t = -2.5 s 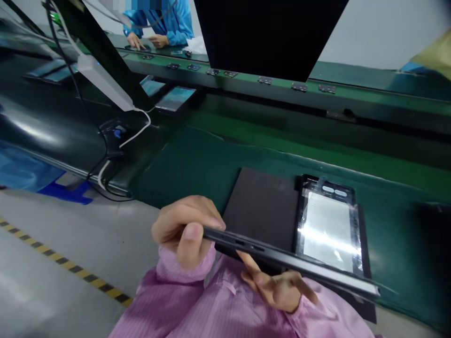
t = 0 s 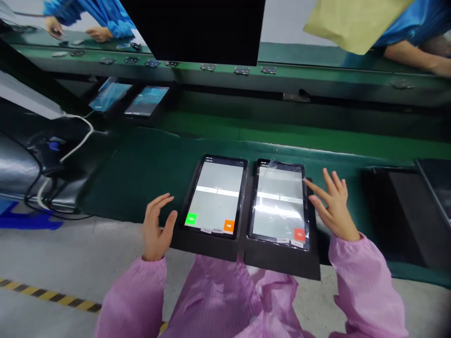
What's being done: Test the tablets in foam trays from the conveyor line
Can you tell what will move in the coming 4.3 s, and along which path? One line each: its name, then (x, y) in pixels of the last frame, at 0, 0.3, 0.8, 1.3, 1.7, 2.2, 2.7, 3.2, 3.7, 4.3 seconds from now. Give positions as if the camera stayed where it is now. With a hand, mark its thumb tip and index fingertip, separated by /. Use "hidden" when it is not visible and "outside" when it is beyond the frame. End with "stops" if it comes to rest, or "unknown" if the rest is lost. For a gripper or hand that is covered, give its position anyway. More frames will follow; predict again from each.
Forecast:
flat black foam tray: (247, 216) (247, 216) (247, 216) (247, 216) (247, 216) (254, 208) (312, 129) (360, 123) stops
black tablet: (216, 195) (216, 195) (216, 195) (216, 195) (216, 195) (222, 186) (288, 110) (333, 112) stops
black tablet with plastic film: (280, 204) (280, 204) (280, 204) (280, 204) (280, 204) (286, 196) (338, 118) (383, 117) stops
recessed black foam tray: (130, 102) (130, 102) (130, 102) (130, 102) (130, 102) (130, 102) (130, 102) (130, 102) (166, 108) (240, 204)
black tablet with loose film: (111, 96) (111, 96) (111, 96) (111, 96) (111, 96) (111, 96) (111, 96) (111, 96) (133, 95) (203, 189)
black tablet with plastic film: (147, 100) (147, 100) (147, 100) (147, 100) (147, 100) (147, 100) (147, 100) (147, 100) (184, 103) (269, 205)
left hand: (175, 210)/(174, 198) (187, 216)/(181, 194) (190, 217)/(181, 194) (184, 219)/(179, 195) (184, 219)/(179, 195) (214, 238)/(186, 194) (285, 153)/(266, 117) (268, 125)/(259, 110) (194, 121)/(188, 123) (298, 269)/(298, 265)
right hand: (312, 194)/(305, 180) (304, 207)/(295, 197) (307, 211)/(295, 200) (297, 225)/(285, 213) (268, 239)/(259, 223) (296, 252)/(333, 223) (332, 160)/(369, 147) (290, 171)/(295, 157) (287, 170)/(290, 159) (315, 163)/(316, 155)

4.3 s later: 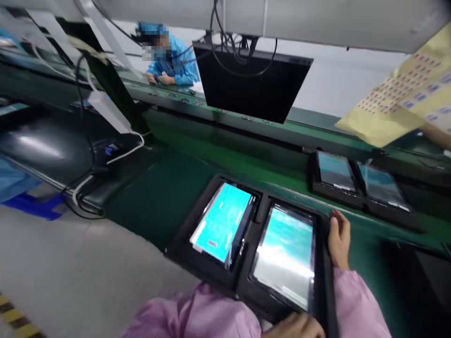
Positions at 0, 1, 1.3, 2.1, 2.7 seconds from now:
recessed black foam tray: (254, 246) (264, 284) (260, 279) stops
black tablet with loose film: (224, 222) (229, 260) (230, 258) stops
black tablet with plastic film: (285, 255) (307, 289) (309, 286) (308, 286) (305, 287)
left hand: outside (230, 245)/(222, 210) (229, 228)/(222, 207) (240, 216)/(241, 211) (239, 232)/(235, 212)
right hand: (336, 221)/(336, 212) (350, 250)/(348, 230) (315, 279)/(312, 255) (315, 233)/(317, 238) (303, 251)/(312, 238)

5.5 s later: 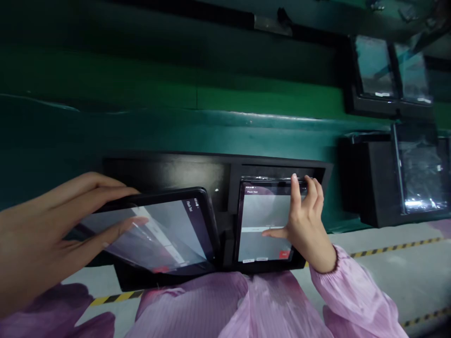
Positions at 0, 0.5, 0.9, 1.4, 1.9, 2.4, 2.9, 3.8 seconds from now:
black tablet with plastic film: (269, 222) (272, 226) (281, 232) (267, 224) stops
right hand: (261, 215)/(293, 176) (266, 227)/(313, 177) (277, 232)/(339, 192) (288, 223)/(310, 198) (284, 230)/(311, 203) (250, 274)/(240, 267) (265, 275)/(261, 272) (252, 261)/(259, 250)

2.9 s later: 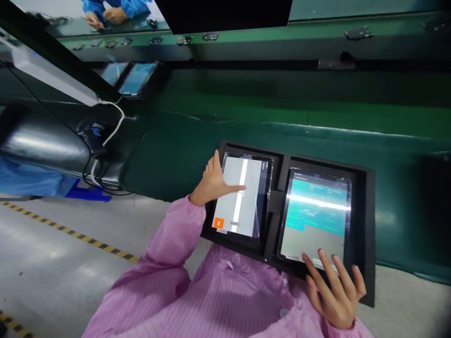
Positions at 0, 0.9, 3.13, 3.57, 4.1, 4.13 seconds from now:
flat black foam tray: (127, 80) (127, 80) hidden hidden (198, 106) (202, 111)
black tablet with loose film: (113, 73) (113, 73) hidden hidden (171, 82) (175, 87)
black tablet: (138, 78) (138, 78) hidden hidden (205, 106) (209, 113)
left hand: (244, 189)/(218, 150) (229, 144)/(220, 144) unknown
right hand: (307, 272)/(304, 259) (294, 251)/(302, 245) unknown

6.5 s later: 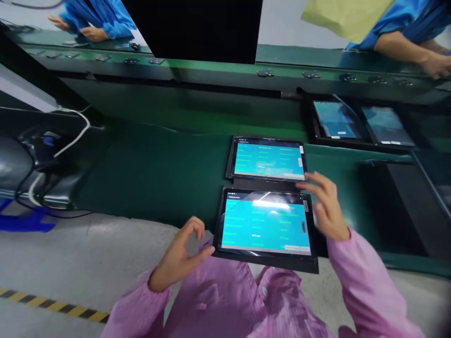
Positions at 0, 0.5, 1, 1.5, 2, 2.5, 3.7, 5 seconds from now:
black tablet with loose film: (268, 160) (268, 160) (268, 160) (268, 160) (268, 160) (268, 161) (280, 184) (266, 159)
left hand: (213, 246)/(203, 244) (225, 204)/(217, 186) (243, 219)/(220, 183) (237, 176)/(217, 157) (244, 149)/(232, 138) (244, 151)/(232, 138) (232, 198)/(211, 153) (236, 157)/(224, 138)
right hand: (315, 203)/(296, 186) (294, 255)/(286, 221) (313, 232)/(314, 209) (316, 204)/(323, 182) (285, 161)/(279, 150) (303, 157)/(304, 148) (313, 222)/(339, 179) (309, 154)/(329, 143)

